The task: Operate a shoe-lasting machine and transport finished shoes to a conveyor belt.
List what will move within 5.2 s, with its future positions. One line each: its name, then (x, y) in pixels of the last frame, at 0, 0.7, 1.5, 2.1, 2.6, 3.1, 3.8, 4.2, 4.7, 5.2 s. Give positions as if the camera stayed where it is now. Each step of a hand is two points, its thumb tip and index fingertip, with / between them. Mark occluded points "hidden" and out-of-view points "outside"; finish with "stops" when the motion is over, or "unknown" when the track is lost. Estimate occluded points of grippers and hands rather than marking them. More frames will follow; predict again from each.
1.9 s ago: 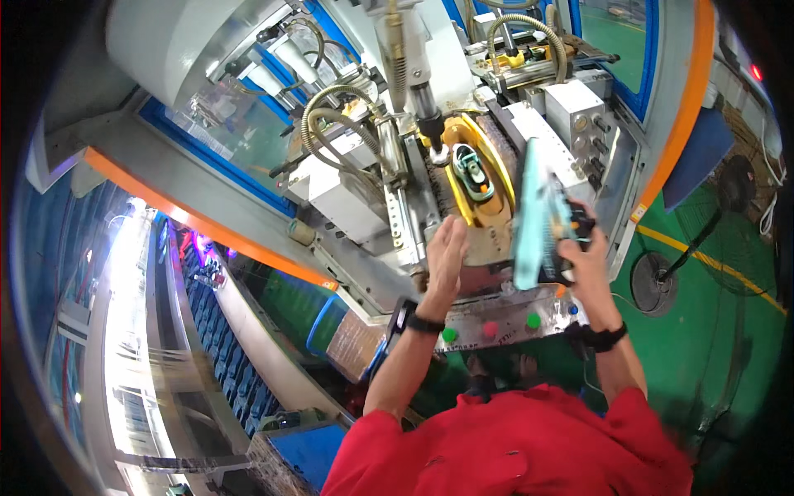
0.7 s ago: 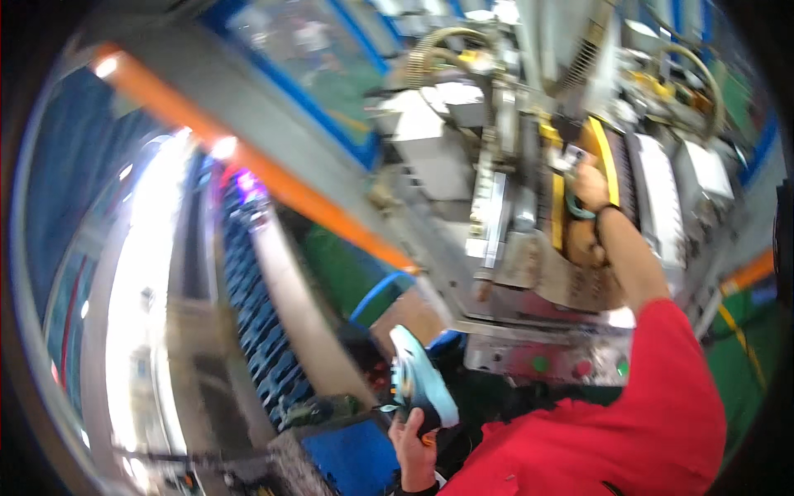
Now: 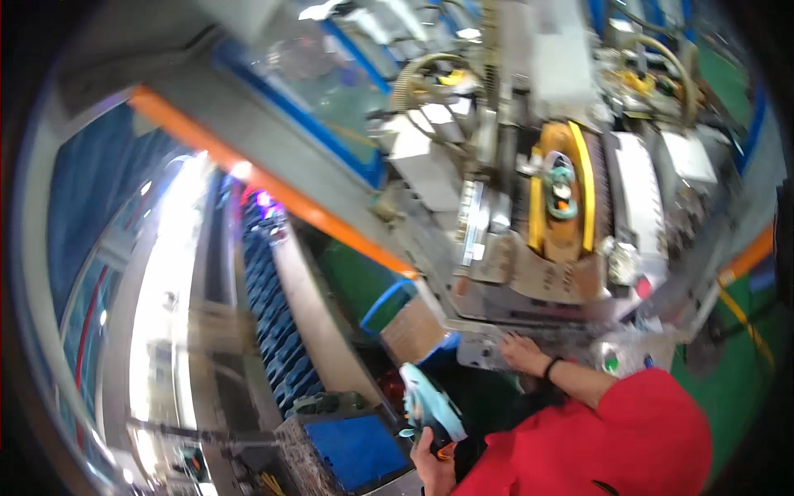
black and mint sneaker: (429, 409) (453, 421) outside outside outside outside stops
black and mint sneaker: hidden hidden outside outside outside outside (498, 345) (660, 245) (632, 177) (569, 185)
black and mint sneaker: hidden hidden hidden hidden hidden hidden (581, 258) (567, 183) (558, 201) (412, 344)
left hand: (425, 431)/(430, 425) (446, 436)/(449, 424) outside outside outside outside/(315, 492) (504, 369)/(492, 344) (570, 199)/(545, 197) (562, 209)/(557, 206) (416, 385)/(410, 371)
right hand: (508, 356)/(507, 348) (502, 355)/(500, 350) (494, 317)/(495, 314) (205, 474)/(199, 489) (212, 495)/(197, 493) (201, 486)/(191, 466) (525, 394)/(532, 333) (671, 270)/(685, 235) (636, 169)/(648, 158) (563, 177)/(576, 163)

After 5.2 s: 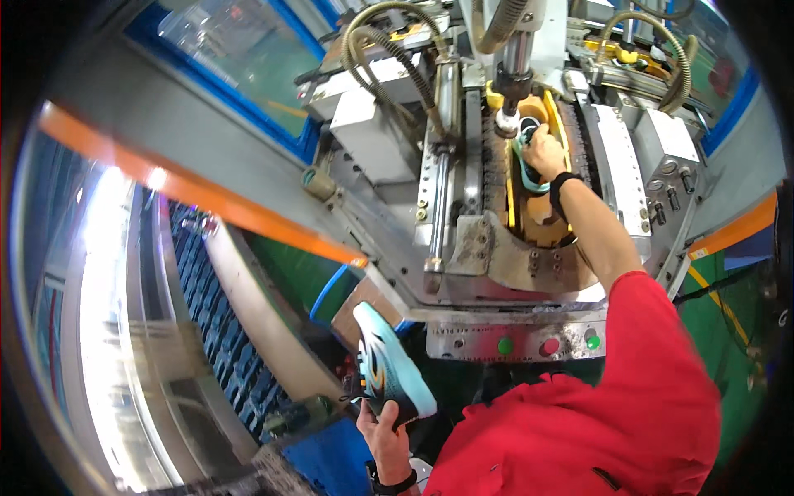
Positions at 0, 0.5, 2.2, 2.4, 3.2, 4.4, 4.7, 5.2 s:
black and mint sneaker: (388, 368) (423, 457) outside outside outside stops
black and mint sneaker: hidden hidden hidden hidden hidden (669, 247) (628, 168) (530, 156)
black and mint sneaker: hidden hidden hidden hidden hidden (548, 151) (551, 171) (392, 373)
left hand: (395, 404)/(382, 386) (438, 457)/(438, 449) outside outside outside (541, 164)/(507, 156) (539, 175)/(536, 174) (392, 409)/(386, 390)
right hand: (528, 147)/(543, 132) (482, 322)/(477, 321) unknown

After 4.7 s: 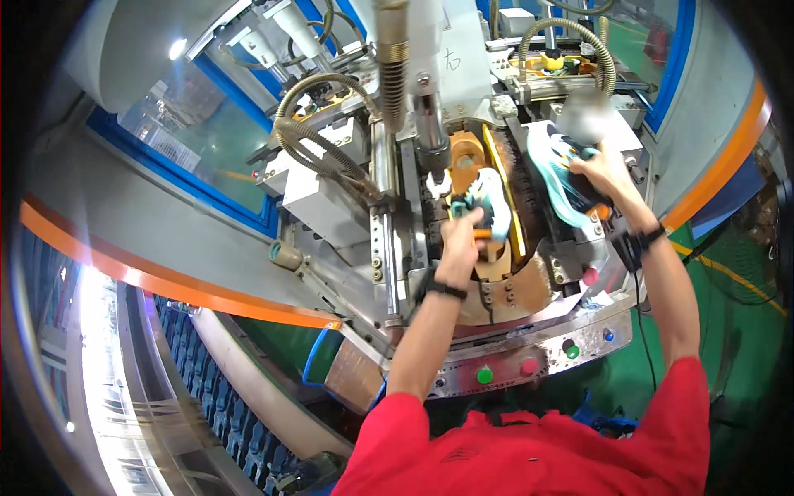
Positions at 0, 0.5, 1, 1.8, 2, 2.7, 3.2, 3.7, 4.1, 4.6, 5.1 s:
black and mint sneaker: (567, 176) (473, 189) (468, 204) hidden hidden hidden hidden hidden hidden hidden hidden
black and mint sneaker: (481, 208) (376, 420) (432, 472) outside outside outside outside stops
black and mint sneaker: hidden hidden hidden hidden hidden hidden hidden outside (542, 358) (653, 243) (491, 185)
black and mint sneaker: hidden hidden hidden hidden hidden hidden hidden hidden (557, 251) (472, 179) (445, 312)
left hand: (480, 209)/(478, 207) (381, 453)/(374, 438) (437, 489)/(437, 479) outside outside outside outside outside (502, 368)/(479, 333) (484, 194)/(454, 188) (440, 345)/(438, 326)
right hand: (573, 167)/(589, 148) (471, 178)/(479, 163) (457, 359)/(452, 356) outside unknown

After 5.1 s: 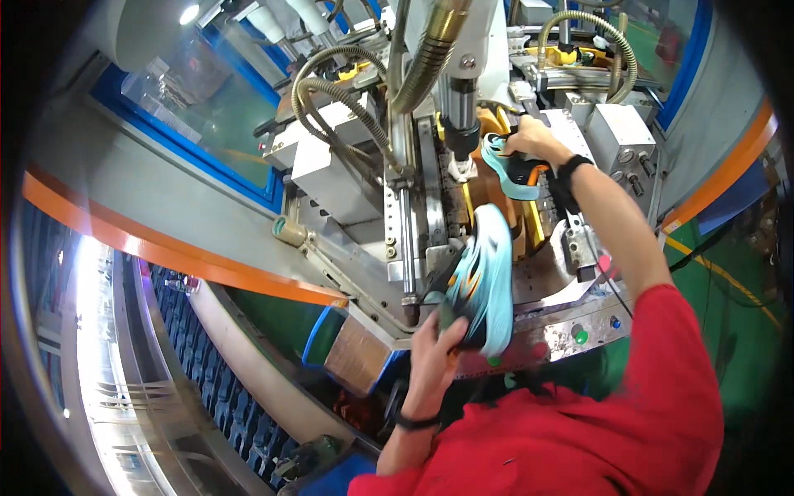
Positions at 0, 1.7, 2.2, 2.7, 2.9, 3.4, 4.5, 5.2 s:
black and mint sneaker: (514, 166) (502, 178) hidden hidden hidden hidden hidden hidden
black and mint sneaker: (478, 283) (430, 454) outside outside outside outside hidden hidden
left hand: (461, 321)/(458, 303) (419, 467)/(420, 458) (447, 493)/(444, 489) outside outside outside outside outside/(326, 464)
right hand: (509, 147)/(522, 135) (440, 24)/(448, 19) unknown

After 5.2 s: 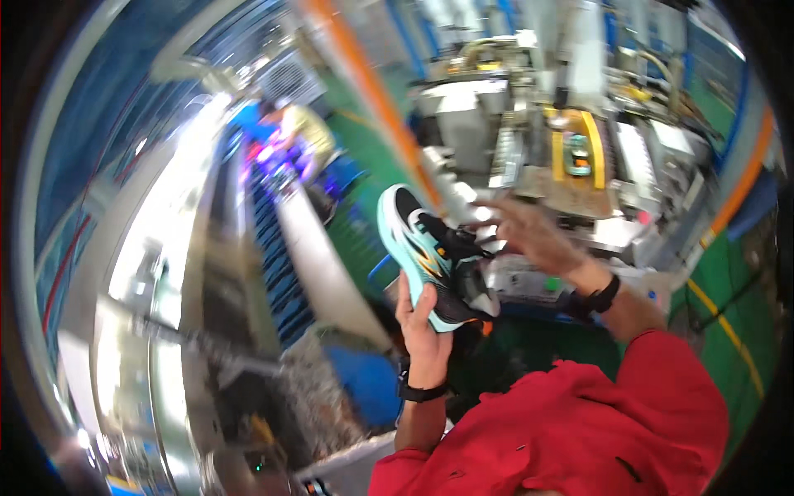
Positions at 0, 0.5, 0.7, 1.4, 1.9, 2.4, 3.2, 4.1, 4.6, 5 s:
black and mint sneaker: (577, 155) (577, 155) (576, 148) (533, 198) (454, 308) (467, 390) outside outside outside outside
black and mint sneaker: (434, 260) (644, 192) (671, 188) (584, 154) (572, 150) (572, 150) hidden hidden hidden hidden
left hand: (433, 286)/(417, 255) (592, 176)/(573, 178) (588, 160)/(562, 153) (519, 219)/(513, 213) (459, 332)/(452, 330) (473, 401)/(468, 400) outside outside (376, 490)/(370, 493) (242, 459)/(233, 458)
right hand: (497, 229)/(473, 209) (650, 204)/(657, 188) (679, 202)/(688, 185) (578, 142)/(587, 139) (555, 197)/(552, 187) (534, 271)/(532, 269) (310, 297)/(317, 291) (318, 274)/(324, 268) (296, 333)/(296, 336) (304, 352)/(310, 350)

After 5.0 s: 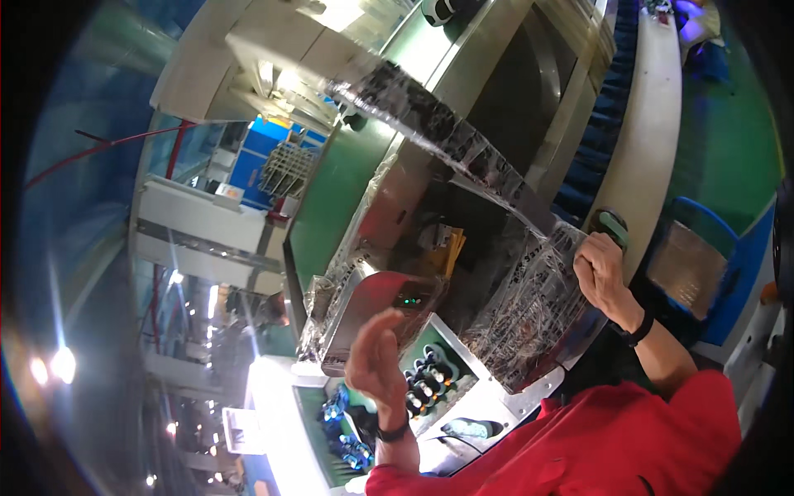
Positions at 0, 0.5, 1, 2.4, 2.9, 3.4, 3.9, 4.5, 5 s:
black and mint sneaker: (351, 114) (351, 114) (322, 126) (527, 304) (535, 273) (645, 388) hidden hidden hidden
left hand: (388, 333)/(379, 316) (323, 178)/(301, 174) (319, 153)/(302, 158) (521, 318)/(491, 281) (510, 314)/(476, 279) (620, 414)/(641, 388) unknown
right hand: (581, 255)/(587, 263) (568, 278)/(580, 280) (568, 286)/(582, 285) (550, 357)/(539, 283) (531, 308)/(531, 267) (637, 450)/(682, 420) unknown

